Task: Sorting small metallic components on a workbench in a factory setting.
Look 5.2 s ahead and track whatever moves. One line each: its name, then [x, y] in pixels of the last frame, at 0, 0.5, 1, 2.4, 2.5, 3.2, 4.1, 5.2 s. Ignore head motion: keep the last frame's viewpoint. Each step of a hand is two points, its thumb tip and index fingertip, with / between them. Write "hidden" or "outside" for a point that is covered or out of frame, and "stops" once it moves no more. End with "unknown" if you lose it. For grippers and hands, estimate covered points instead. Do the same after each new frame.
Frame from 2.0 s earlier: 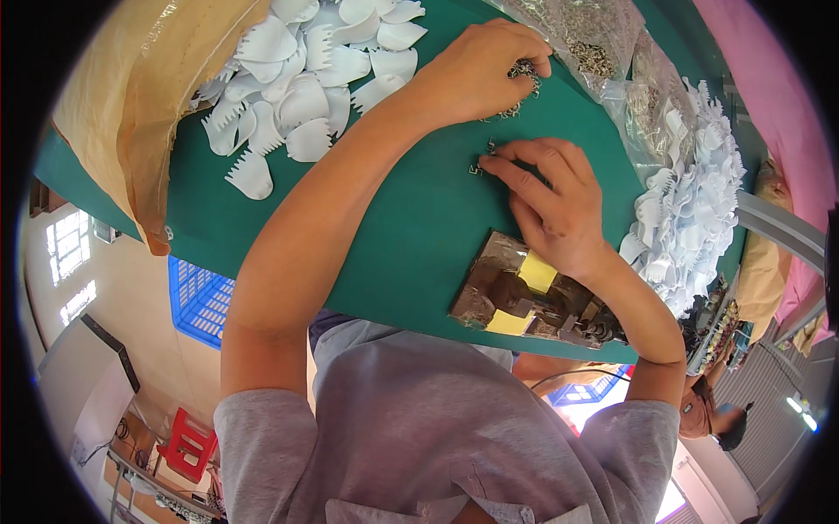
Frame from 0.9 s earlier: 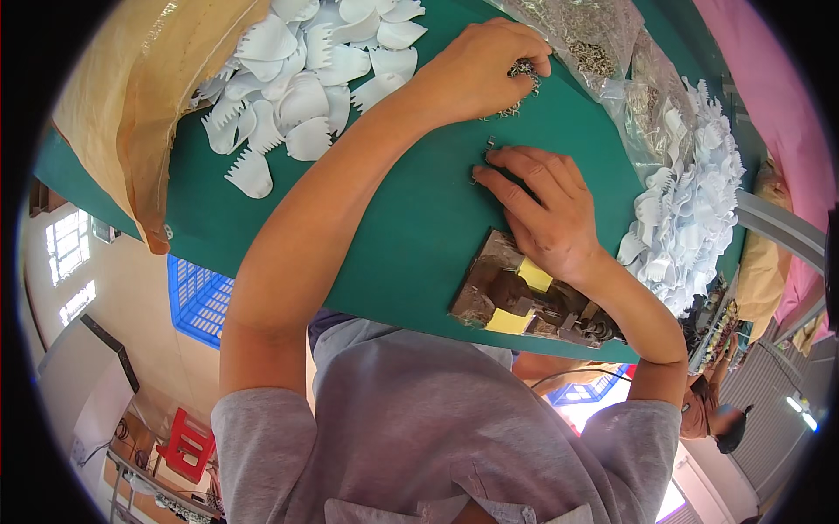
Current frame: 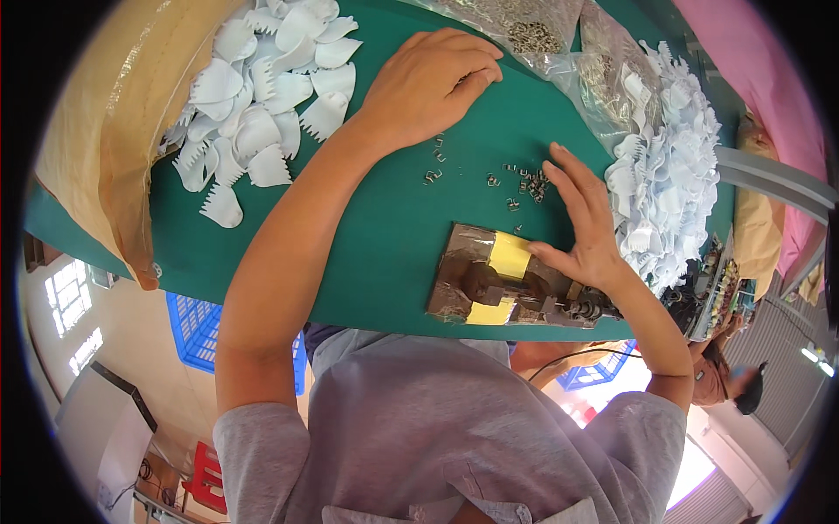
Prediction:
pile of small metal springs: [462, 70] [445, 76] [484, 105] [453, 104] [453, 104] [452, 110] [452, 116] [467, 111]
small cluster of metal springs: [532, 183] [478, 158] [480, 144] [480, 144] [480, 144] [480, 144] hidden hidden
tangled clump of metal springs: hidden hidden hidden hidden hidden hidden [486, 121] [548, 149]
left hand: [485, 74]/[485, 72] [466, 87]/[464, 51] [497, 156]/[501, 117] [461, 137]/[487, 130] [462, 138]/[488, 130] [465, 135]/[484, 130] [462, 139]/[474, 134] [484, 141]/[509, 121]
right hand: [525, 240]/[544, 155] [482, 122]/[482, 83] [535, 143]/[520, 122] [538, 150]/[533, 133] [535, 147]/[530, 128] [546, 149]/[532, 129] [504, 130]/[493, 118] [563, 146]/[557, 145]

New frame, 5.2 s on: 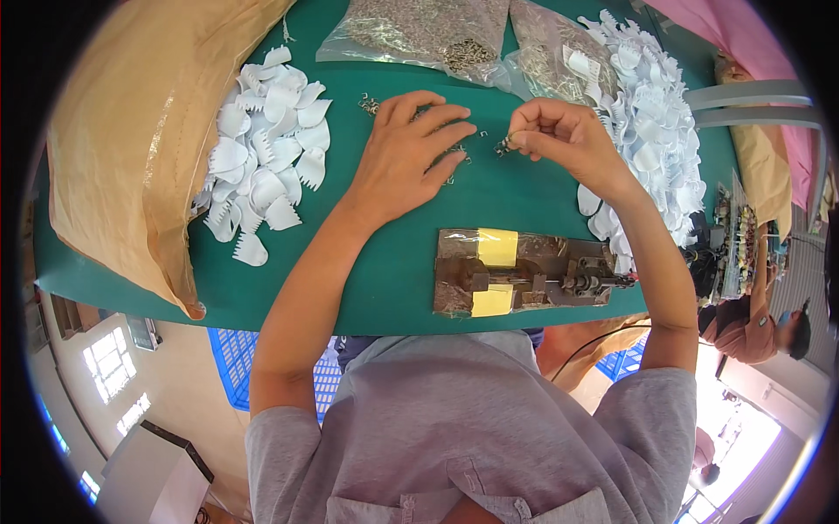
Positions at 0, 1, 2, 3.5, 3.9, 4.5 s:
left hand: [452, 155]/[468, 132] [436, 176]/[464, 170] [449, 159]/[463, 145] [437, 148]/[447, 136] stops
right hand: [514, 139]/[512, 140] [518, 144]/[515, 141] [505, 192]/[484, 178] [481, 174]/[471, 163] [481, 179]/[476, 165] [462, 152]/[462, 140]

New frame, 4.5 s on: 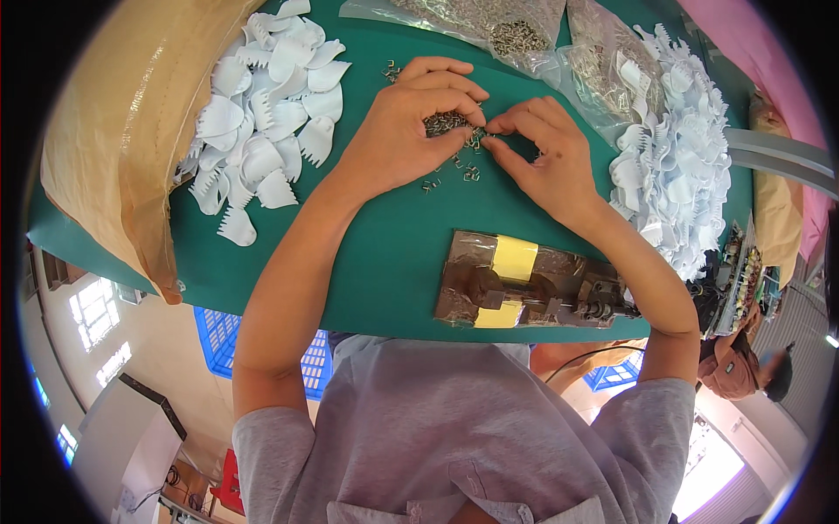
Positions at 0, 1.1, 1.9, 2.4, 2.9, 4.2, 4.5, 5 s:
right hand: [492, 144]/[495, 131] [497, 168]/[487, 154] [514, 171]/[516, 159] [482, 186]/[479, 165] [491, 183]/[488, 171] [487, 203]/[481, 187] [525, 200]/[517, 188] [504, 232]/[461, 201]

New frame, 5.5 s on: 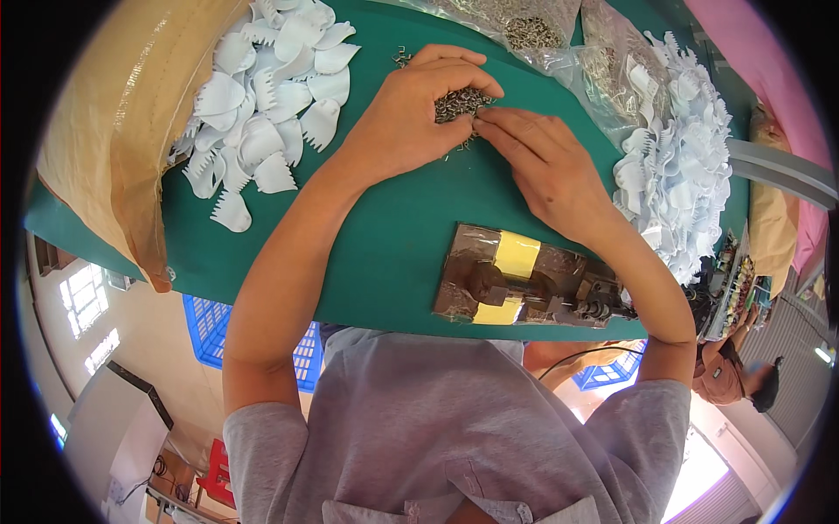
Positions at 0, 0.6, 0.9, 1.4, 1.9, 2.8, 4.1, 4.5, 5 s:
right hand: [515, 166]/[484, 127] [526, 169]/[510, 148] [496, 195]/[475, 173] [492, 195]/[476, 174] [542, 216]/[531, 198] [502, 194]/[468, 166] [513, 190]/[503, 172] [491, 185]/[495, 172] [535, 200]/[536, 189]

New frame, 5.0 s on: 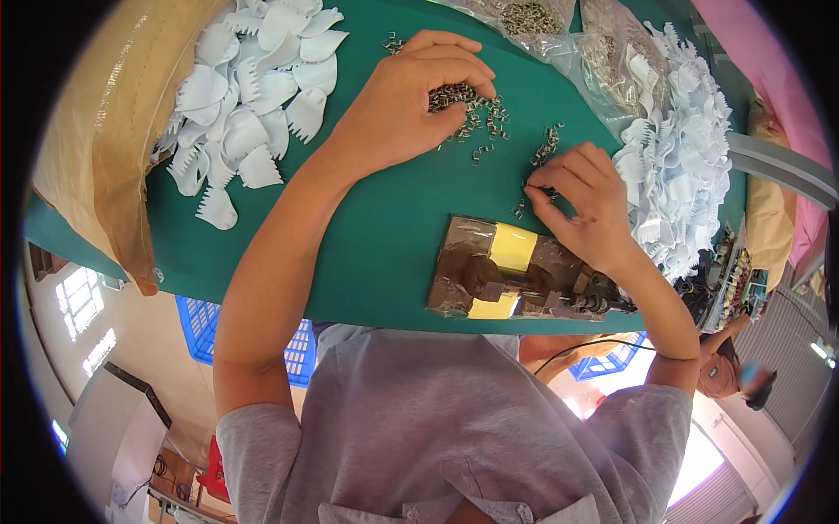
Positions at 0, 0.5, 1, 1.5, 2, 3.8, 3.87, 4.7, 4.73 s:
pile of small metal springs: [456, 98] [456, 98] [468, 111] [468, 110] [470, 100] stops
left hand: [455, 105]/[482, 95] [451, 106]/[482, 95] [475, 132]/[501, 117] [478, 134]/[484, 125] [473, 133]/[483, 123] [471, 94]/[487, 84] [471, 94]/[485, 84] [466, 84]/[485, 72] [466, 85]/[485, 73]
right hand: [532, 191]/[533, 181] [507, 147]/[503, 132] [513, 148]/[515, 141] [517, 149]/[522, 142] [521, 148]/[527, 141] [488, 179]/[481, 162] [493, 183]/[488, 166] [507, 122]/[512, 106] [510, 123]/[513, 109]

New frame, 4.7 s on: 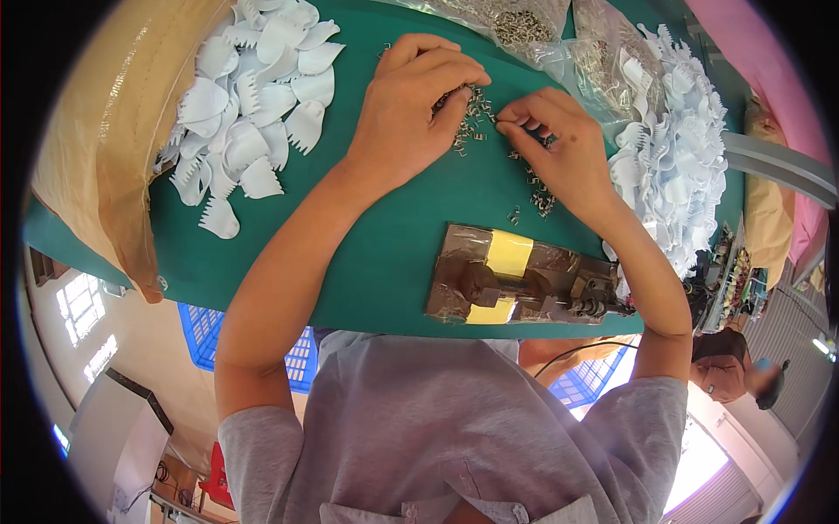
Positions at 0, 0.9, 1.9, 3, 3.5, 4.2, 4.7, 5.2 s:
left hand: [462, 94]/[480, 82] [466, 97]/[482, 86] [465, 98]/[481, 86] [465, 96]/[480, 84] [462, 94]/[478, 81] [462, 95]/[479, 82] [455, 90]/[478, 61] [459, 95]/[478, 61]
right hand: [505, 131]/[508, 117] [512, 116]/[516, 110] [531, 145]/[535, 139] [534, 195]/[533, 185] [490, 128]/[487, 110] [496, 132]/[498, 120] [502, 113]/[495, 91] [504, 115]/[505, 97]

